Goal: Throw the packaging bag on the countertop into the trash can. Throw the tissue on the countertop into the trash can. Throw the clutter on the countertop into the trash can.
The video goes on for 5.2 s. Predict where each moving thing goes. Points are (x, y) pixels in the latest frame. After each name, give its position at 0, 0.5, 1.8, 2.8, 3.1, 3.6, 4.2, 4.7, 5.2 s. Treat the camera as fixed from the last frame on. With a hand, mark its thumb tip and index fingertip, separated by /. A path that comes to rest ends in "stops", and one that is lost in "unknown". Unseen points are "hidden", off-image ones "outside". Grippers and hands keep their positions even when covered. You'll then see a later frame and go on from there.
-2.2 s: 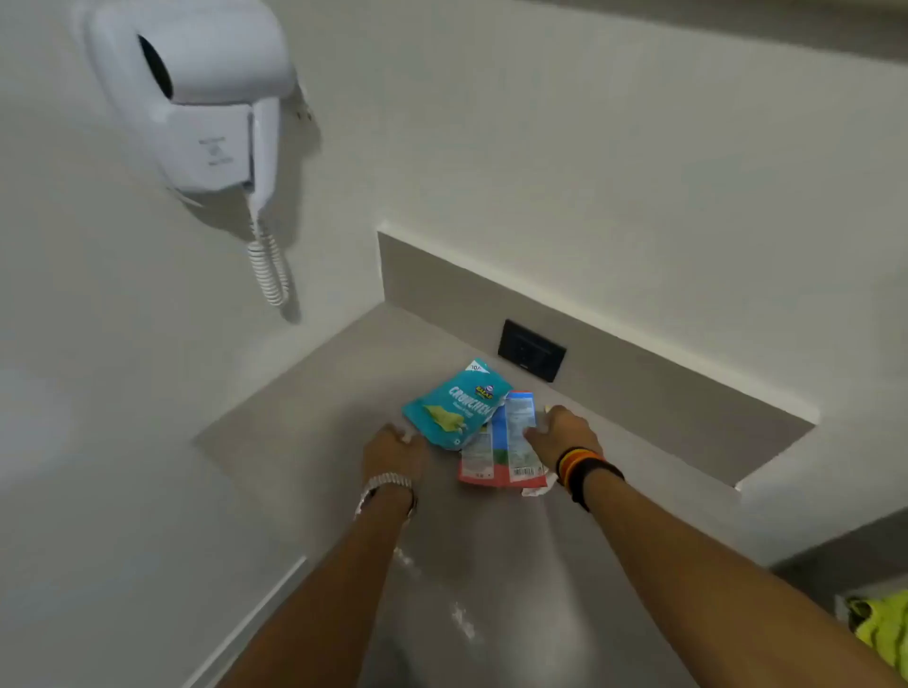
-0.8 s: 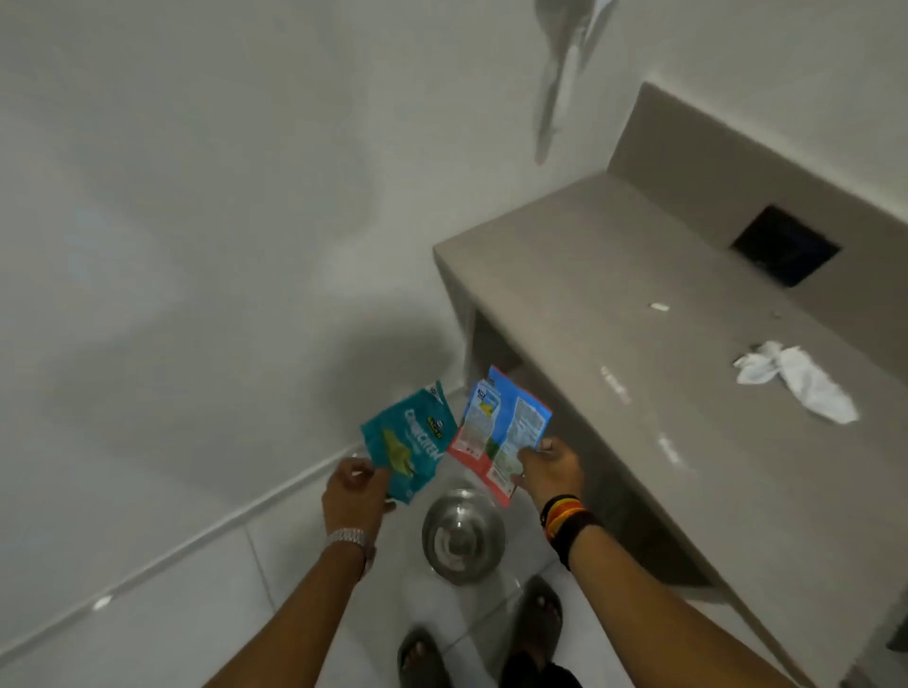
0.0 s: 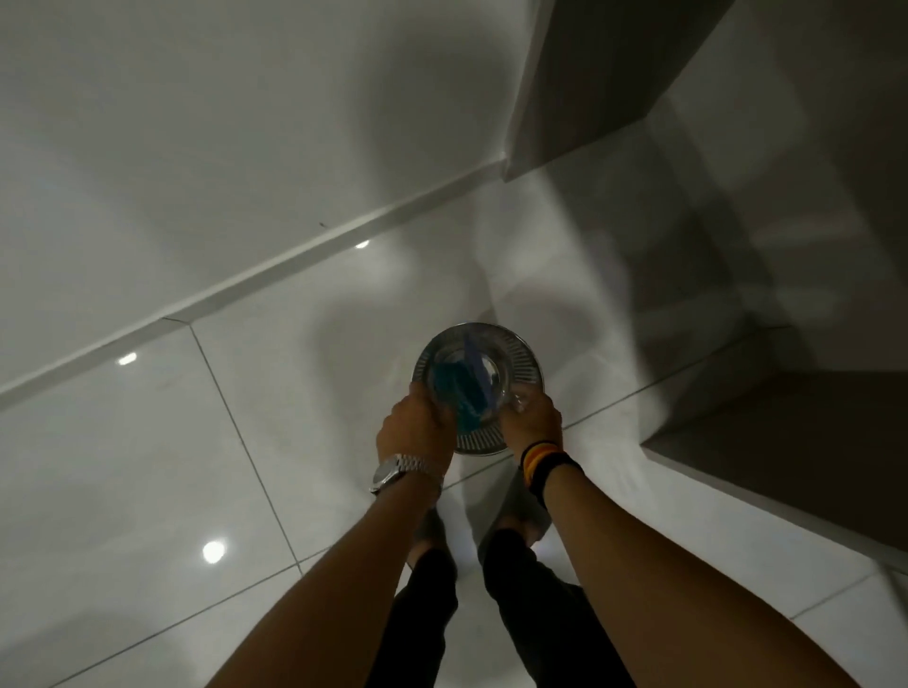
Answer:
teal snack bag: (454, 393) hidden hidden hidden (506, 357) hidden hidden hidden hidden
blue and red snack bag: (481, 380) (463, 405) stops
crumpled white tissue: outside outside outside (517, 340) (492, 404) (478, 376) stops
left hand: (445, 398)/(433, 398) (463, 308)/(423, 161) outside (432, 334)/(453, 324) (442, 398)/(449, 392) (476, 402)/(469, 332) unknown
right hand: (500, 400)/(502, 395) (541, 348)/(624, 170) outside (600, 365)/(560, 340) (525, 404)/(511, 390) (505, 429)/(532, 345) unknown

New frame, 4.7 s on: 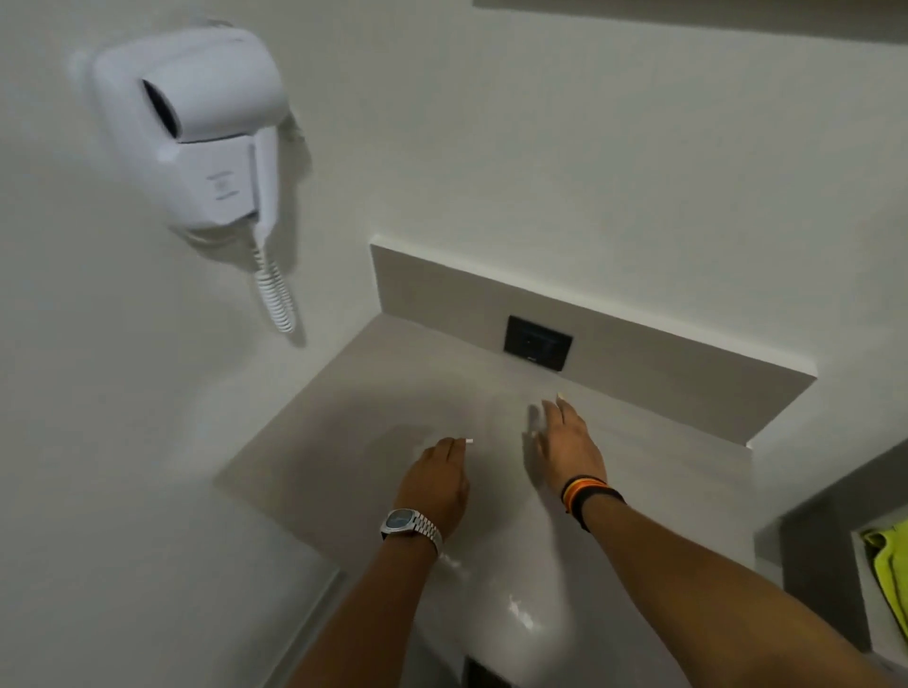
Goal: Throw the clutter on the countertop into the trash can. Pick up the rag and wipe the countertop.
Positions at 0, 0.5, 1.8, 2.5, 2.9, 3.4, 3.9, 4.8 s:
yellow rag: (891, 570) (891, 570) (891, 570) (891, 570) (891, 570) (891, 570) (901, 579) (628, 534)
left hand: (458, 466)/(463, 433) (462, 431)/(463, 432) outside outside (383, 653)/(358, 575) (785, 598)/(750, 541) outside (642, 649)/(595, 596)
right hand: (542, 430)/(549, 398) (552, 407)/(539, 401) outside outside/(320, 669) (468, 606)/(473, 527) (854, 590)/(840, 533) outside (665, 567)/(641, 504)

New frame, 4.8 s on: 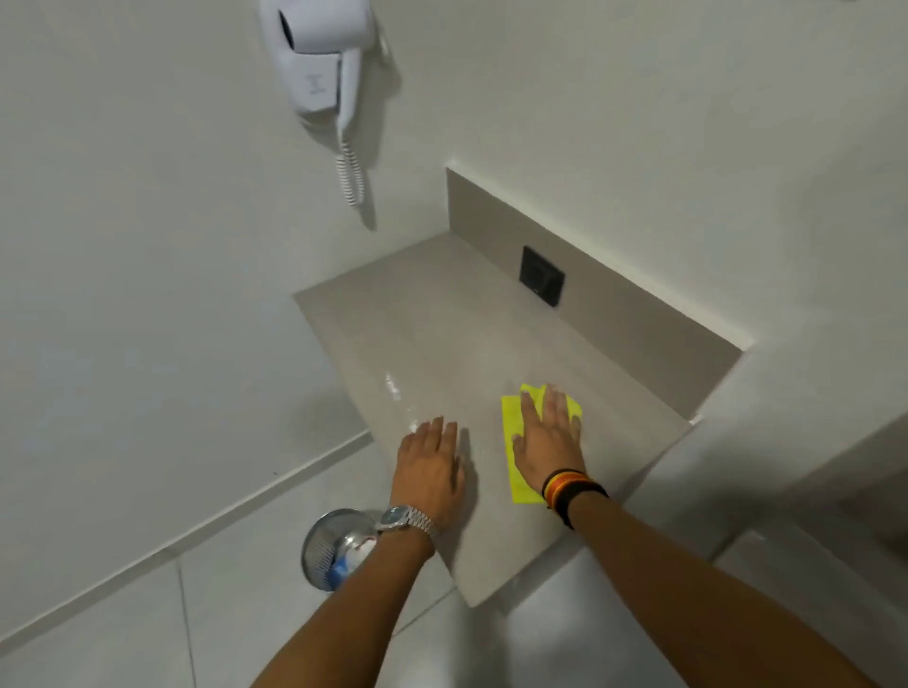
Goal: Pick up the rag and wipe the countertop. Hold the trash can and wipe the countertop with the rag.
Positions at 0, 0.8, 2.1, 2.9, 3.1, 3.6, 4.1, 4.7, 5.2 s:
yellow rag: (536, 440) (575, 448) (575, 448) (540, 470) (540, 479) (465, 461) (458, 361) (307, 413) (364, 410)
round metal trash can: (345, 550) (345, 550) (235, 468) (321, 496) (332, 509) (325, 487) (318, 419) (292, 403) (311, 456)
left hand: (452, 454)/(444, 417) (268, 490)/(261, 465) (184, 468)/(200, 487) (270, 498)/(288, 517) (277, 516)/(292, 532) (275, 485)/(290, 504) (274, 416)/(286, 431) (247, 404)/(264, 421) (265, 466)/(279, 483)
right hand: (514, 434)/(521, 389) (314, 485)/(327, 445) (273, 439)/(290, 449) (495, 453)/(523, 430) (487, 468)/(524, 445) (424, 432)/(464, 419) (414, 337)/(443, 323) (289, 396)/(280, 361) (353, 389)/(349, 356)

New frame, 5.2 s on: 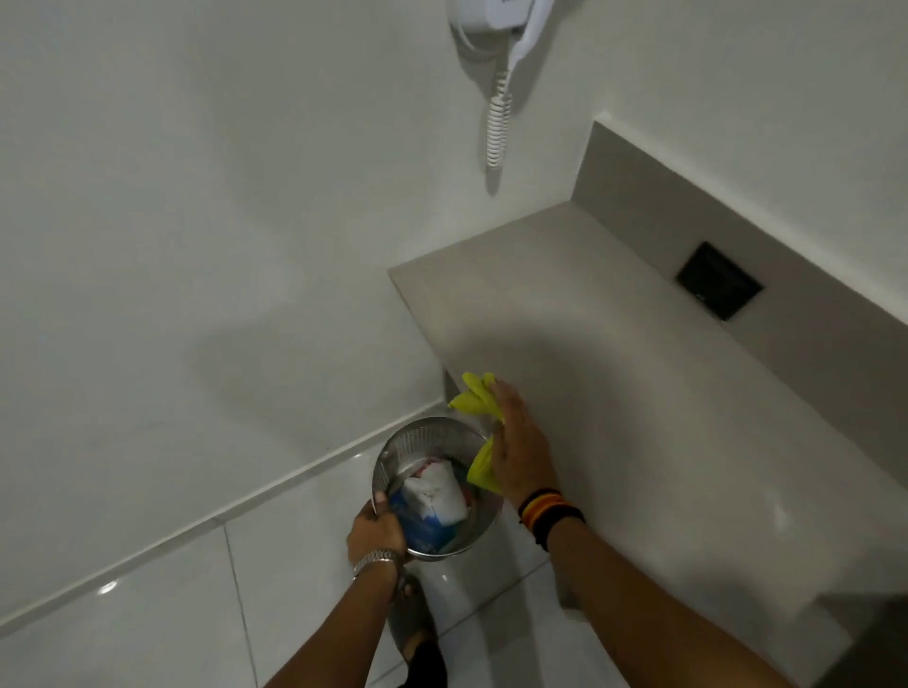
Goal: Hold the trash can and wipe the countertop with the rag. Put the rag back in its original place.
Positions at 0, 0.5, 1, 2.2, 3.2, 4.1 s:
yellow rag: (482, 426) (840, 555) (750, 626) (402, 517) (363, 473) (655, 509)
round metal trash can: (437, 487) (527, 632) (542, 646) (403, 548) (430, 522) (430, 522)
left hand: (384, 496)/(393, 511) (495, 683)/outside outside (353, 540)/(360, 542) (366, 448)/(378, 473) (577, 407)/(576, 418)
right hand: (511, 423)/(506, 380) (824, 517)/(810, 476) (674, 577)/(669, 522) (421, 510)/(414, 479) (383, 489)/(383, 444) (674, 500)/(655, 481)

